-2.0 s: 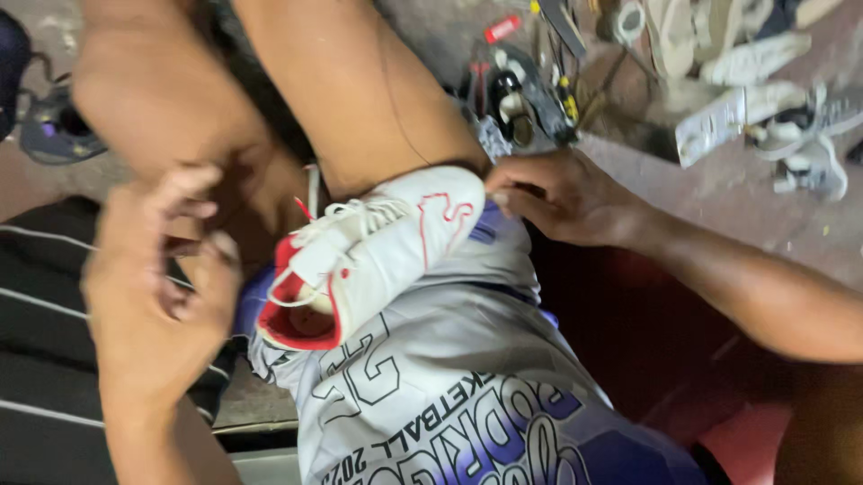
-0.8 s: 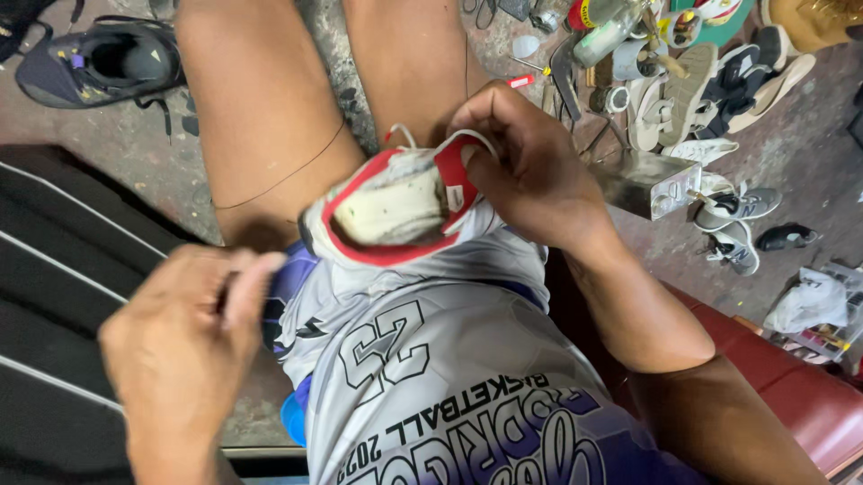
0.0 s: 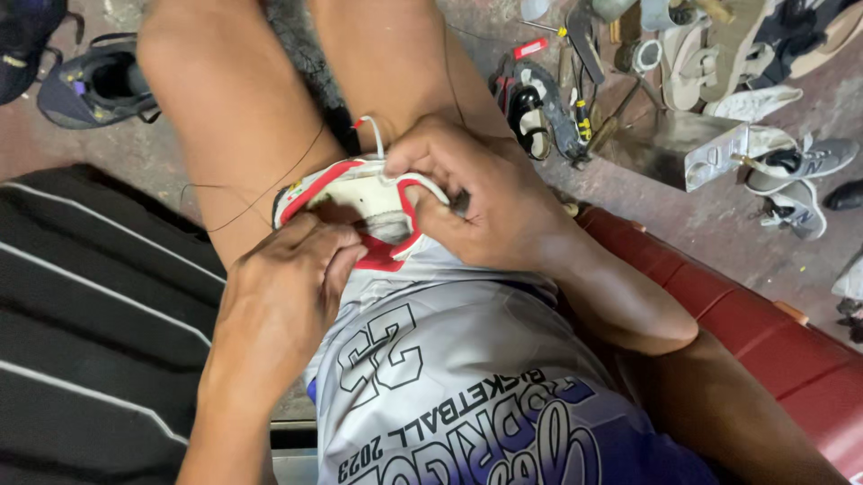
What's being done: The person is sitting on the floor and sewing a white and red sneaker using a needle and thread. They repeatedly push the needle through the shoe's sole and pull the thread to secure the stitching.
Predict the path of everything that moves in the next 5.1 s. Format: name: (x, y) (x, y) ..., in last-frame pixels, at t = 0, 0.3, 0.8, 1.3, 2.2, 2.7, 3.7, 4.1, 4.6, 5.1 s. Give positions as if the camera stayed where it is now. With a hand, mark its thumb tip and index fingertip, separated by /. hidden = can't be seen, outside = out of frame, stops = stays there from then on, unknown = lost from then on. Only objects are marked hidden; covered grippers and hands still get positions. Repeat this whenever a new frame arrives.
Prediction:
white and red sneaker: (384, 209) (398, 204) (425, 193) (428, 189) (407, 191) (398, 196) (389, 174) (379, 193) (373, 187) (377, 185)
wooden-handled sewing awl: (569, 210) (569, 210) (569, 210) (569, 210) (554, 168) (545, 167) (546, 139) (543, 149) (544, 144) (552, 140)
dark sewing thread: (270, 193) (290, 172) (273, 171) (268, 169) (409, 83) (408, 95) (405, 76) (276, 153) (407, 72) (408, 64)
left hand: (363, 249)/(350, 237) (349, 276)/(347, 265) (368, 257)/(370, 243) (385, 216)/(389, 192) (399, 188)/(403, 168) (406, 196)/(408, 179) (401, 198)/(402, 183) (378, 199)/(378, 185) (344, 203)/(344, 191) (348, 198)/(348, 186)
right hand: (411, 197)/(400, 168) (407, 194)/(396, 163) (394, 228)/(365, 196) (447, 207)/(436, 172) (565, 179)/(551, 171) (547, 176)/(542, 170) (546, 153)/(544, 144) (529, 162)/(539, 153) (515, 159)/(557, 159) (525, 154)/(552, 152)

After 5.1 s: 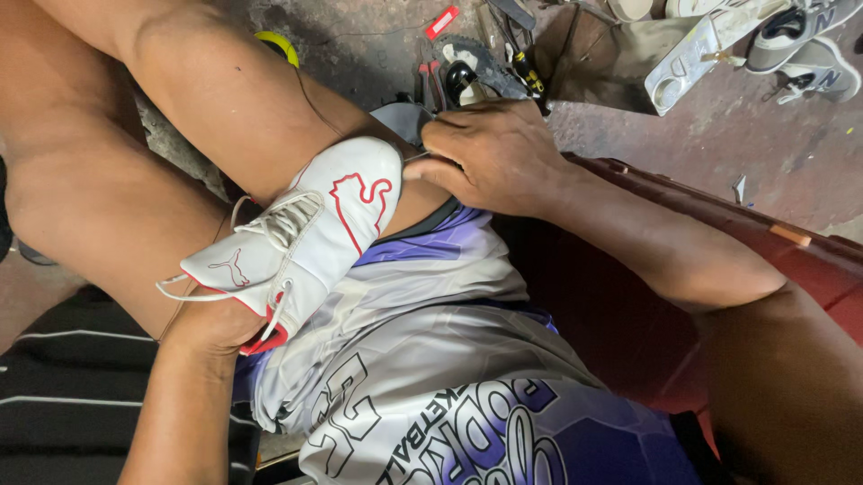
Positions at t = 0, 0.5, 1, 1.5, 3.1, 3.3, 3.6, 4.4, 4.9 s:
white and red sneaker: (303, 242) (303, 233) (318, 241) (280, 254) (274, 245) (269, 251) (258, 247) (286, 247) (241, 267)
wooden-handled sewing awl: (425, 155) (414, 138) (464, 121) (438, 142) hidden (577, 44) (471, 132) (476, 119) (390, 143)
dark sewing thread: (307, 100) (299, 96) (427, 137) (418, 147) (425, 175) (421, 168) (410, 139) (253, 253) (141, 335)
left hand: (277, 269)/(279, 253) (287, 269)/(289, 253) (274, 305)/(274, 283) (424, 195)/(406, 162) (439, 201)/(391, 59) (435, 191)/(369, 49) (418, 172)/(331, 33) (206, 298)/(151, 241) (105, 424)/(141, 412)
right hand: (409, 176)/(443, 157) (402, 166)/(436, 140) (465, 130)/(495, 125) (441, 156)/(464, 165) outside (496, 40)/(493, 42) (470, 111)/(444, 119) (475, 126)/(454, 99) (365, 177)/(351, 112)

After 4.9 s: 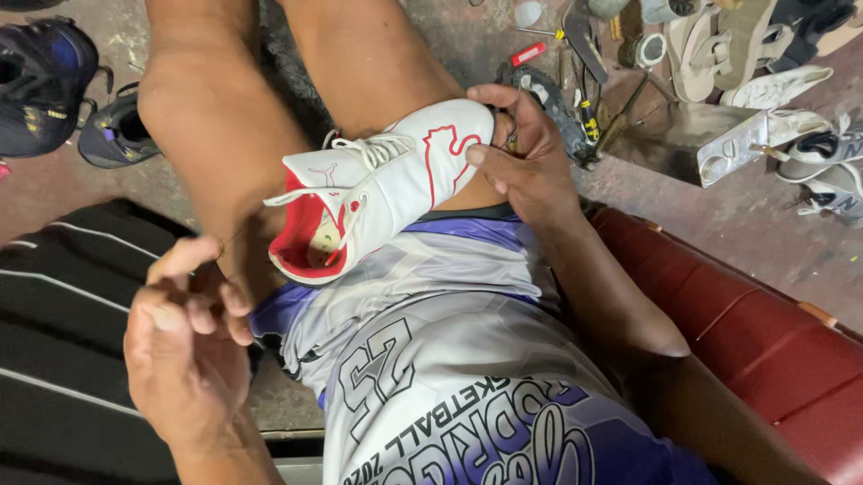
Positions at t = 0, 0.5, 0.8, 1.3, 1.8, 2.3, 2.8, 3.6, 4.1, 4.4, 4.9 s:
white and red sneaker: (378, 189) (375, 205) (386, 208) (389, 185) (405, 183) (406, 187) (392, 190) (411, 174) (395, 194) (382, 197) (436, 307)
wooden-handled sewing awl: (512, 128) (490, 147) (498, 141) (495, 124) (508, 146) (506, 133) (493, 125) (509, 116) (539, 90) (542, 74) (517, 222)
dark sewing thread: (236, 232) (244, 217) (197, 223) (234, 183) (258, 168) (264, 174) (253, 177) (259, 158) (253, 170) (257, 171) (283, 172)
left hand: (183, 305)/(213, 306) (277, 267)/(237, 271) (213, 289)/(180, 293) (341, 271)/(331, 258) (357, 229)/(349, 223) (360, 232)/(361, 229) (351, 267)/(353, 247) (380, 234)/(377, 214) (368, 237)/(367, 228) (330, 266)/(330, 249) (417, 332)/(367, 217)
right hand: (469, 154)/(475, 94) (438, 177)/(445, 119) (464, 153)/(469, 100) (461, 151)/(462, 93) (469, 171)/(480, 87) (452, 165)/(471, 87) (437, 164)/(453, 99) (487, 146)/(490, 131) (536, 67)/(534, 109) (545, 56)/(541, 97) (541, 211)/(513, 264)

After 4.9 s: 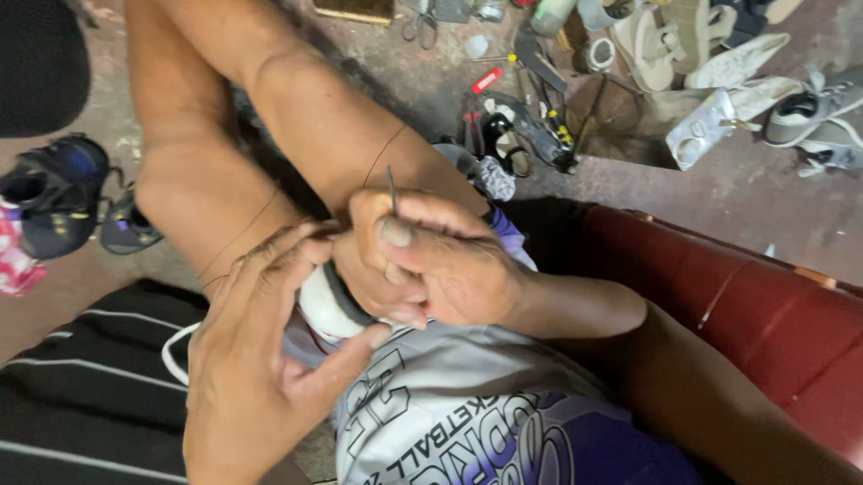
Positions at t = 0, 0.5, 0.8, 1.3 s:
white and red sneaker: (324, 307) (235, 372) (244, 373) (282, 346)
wooden-handled sewing awl: (395, 229) (390, 299) (292, 373) (341, 330)
left hand: (373, 342)/(305, 248) (250, 437)/(232, 326) (259, 435)/(249, 321) (327, 380)/(289, 269)
right hand: (406, 217)/(406, 265) (368, 300)/(325, 281) (315, 367)/(262, 370) (380, 324)/(328, 320)

